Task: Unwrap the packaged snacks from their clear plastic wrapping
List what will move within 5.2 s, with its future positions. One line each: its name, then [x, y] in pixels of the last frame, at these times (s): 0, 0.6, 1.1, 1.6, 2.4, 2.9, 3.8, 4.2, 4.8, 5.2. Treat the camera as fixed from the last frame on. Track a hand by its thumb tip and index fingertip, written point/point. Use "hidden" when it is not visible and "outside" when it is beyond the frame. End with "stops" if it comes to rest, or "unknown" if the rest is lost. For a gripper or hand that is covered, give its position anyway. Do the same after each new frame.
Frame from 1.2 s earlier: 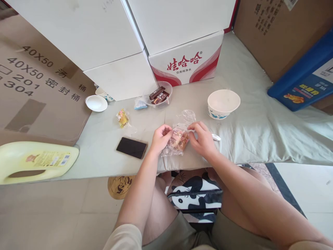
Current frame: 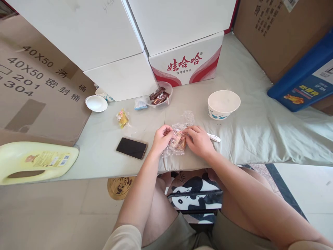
clear plastic wrap sheet: [178, 135] [177, 131] [178, 130] [176, 130] [170, 137] [163, 138] [163, 133] stops
orange-brown snack packet: [178, 141] [175, 139] [178, 137] [175, 137] [176, 145] [165, 139] [169, 138] stops
left hand: [175, 132]/[172, 133] [171, 128]/[167, 126] [179, 137]/[177, 132] [172, 127]/[171, 130] [149, 124]/[148, 126] [139, 126]/[138, 128] [145, 125]/[145, 128] [147, 125]/[146, 129] [151, 124]/[150, 128] [153, 125]/[152, 128]
right hand: [187, 135]/[182, 134] [184, 139]/[179, 135] [186, 137]/[182, 136] [187, 137]/[182, 135] [186, 138]/[177, 135] [186, 135]/[184, 136] [179, 146]/[177, 136] [181, 143]/[178, 136] stops

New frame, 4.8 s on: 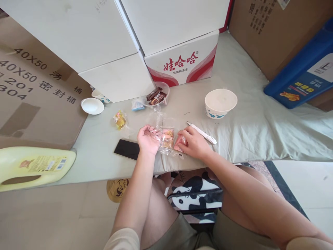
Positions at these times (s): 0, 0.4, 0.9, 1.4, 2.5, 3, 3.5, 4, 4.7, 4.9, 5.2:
clear plastic wrap sheet: [162, 135] [163, 135] [162, 135] [163, 141] [159, 129] [157, 131] [155, 131] [152, 133] [157, 135] [154, 136] [151, 136]
pink snack packet: [180, 144] [180, 144] [181, 144] [199, 127] [205, 126] stops
orange-brown snack packet: [167, 139] [167, 139] [167, 137] [168, 139] [170, 141] [170, 139] [176, 136] [182, 134] [244, 112] [222, 115] [178, 104]
left hand: [149, 126]/[148, 130] [150, 126]/[150, 129] [145, 127]/[144, 131] [146, 128]/[144, 132] [149, 128]/[148, 133] [147, 128]/[147, 137] [145, 128]/[145, 138] [135, 128]/[134, 137] [141, 126]/[139, 135] [137, 128]/[136, 137] [135, 130]/[134, 138]
right hand: [180, 143]/[178, 137] [181, 142]/[177, 137] [183, 139]/[180, 134] [205, 121]/[204, 118] [169, 142]/[165, 133] [165, 147]/[167, 131] unknown

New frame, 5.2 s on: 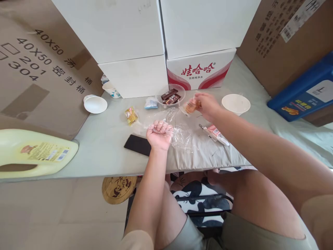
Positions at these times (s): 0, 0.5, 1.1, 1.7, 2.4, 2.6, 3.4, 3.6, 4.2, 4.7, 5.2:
clear plastic wrap sheet: [172, 131] [173, 130] [196, 135] [206, 129] [196, 138] [197, 137] [197, 136] [195, 137] [200, 137] [193, 131] [193, 134]
orange-brown snack packet: [191, 106] [168, 93] stops
left hand: [157, 123]/[155, 130] [164, 122]/[166, 136] [181, 120]/[184, 135] [195, 129]/[188, 125] [172, 124]/[172, 125] [172, 125]/[169, 123] [174, 125]/[168, 124] [175, 125]/[169, 124] [185, 129]/[182, 130] [171, 122]/[166, 119] [180, 129]/[180, 124]
right hand: [194, 97]/[195, 93] [186, 134]/[184, 119] [204, 137]/[207, 121] [214, 126]/[217, 126] [218, 125]/[218, 121] [219, 125]/[216, 125] [222, 127]/[219, 128] unknown

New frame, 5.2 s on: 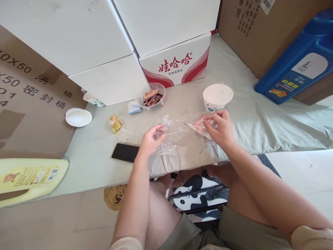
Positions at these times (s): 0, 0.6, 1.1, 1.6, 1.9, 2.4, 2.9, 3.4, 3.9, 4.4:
clear plastic wrap sheet: [176, 137] [178, 144] [187, 181] [182, 142] [181, 138] [182, 142] [182, 142] [181, 139] [180, 143] [180, 143]
left hand: [163, 133]/[162, 127] [151, 128]/[150, 132] [170, 133]/[170, 135] [178, 133]/[178, 129] [165, 125]/[165, 124] [172, 132]/[175, 130] [174, 132]/[177, 133] [176, 133]/[174, 133] [179, 135]/[176, 136] [178, 135]/[176, 137]
right hand: [206, 122]/[203, 121] [201, 133]/[199, 137] [178, 166]/[182, 166] [182, 136]/[185, 140] [181, 136]/[185, 139] [180, 136]/[184, 141] [181, 138]/[183, 140] [180, 140]/[183, 142] [180, 143]/[182, 146] [180, 143]/[182, 147]

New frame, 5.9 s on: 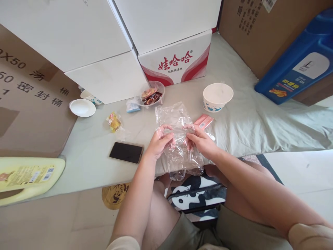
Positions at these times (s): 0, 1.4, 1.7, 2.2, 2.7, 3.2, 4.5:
left hand: [176, 134]/[172, 131] [174, 130]/[171, 129] [175, 132]/[171, 129] [175, 134]/[171, 131] [166, 133]/[162, 131] [182, 133]/[181, 131] unknown
right hand: [185, 134]/[182, 130] [186, 134]/[182, 136] [186, 138]/[181, 139] [187, 133]/[185, 130] [185, 138]/[186, 127] [185, 138]/[181, 135] [174, 143]/[170, 145]

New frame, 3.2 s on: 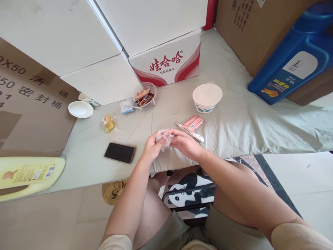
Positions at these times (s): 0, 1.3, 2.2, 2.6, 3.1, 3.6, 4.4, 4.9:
clear plastic wrap sheet: [164, 139] hidden [150, 101] stops
yellow snack in clear wrap: [109, 123] hidden [115, 121] [161, 128] [164, 123] [169, 134] [163, 131] [152, 131]
white utility knife: [191, 133] [191, 133] [191, 133] [191, 133] [191, 133] [191, 133] [186, 132] [186, 146]
right hand: [169, 141]/[166, 138] [162, 145]/[158, 147] [164, 151]/[160, 150] [168, 150]/[160, 136] [173, 132]/[169, 132] [168, 140]/[179, 113] [191, 132]/[187, 128] [189, 141]/[191, 138]

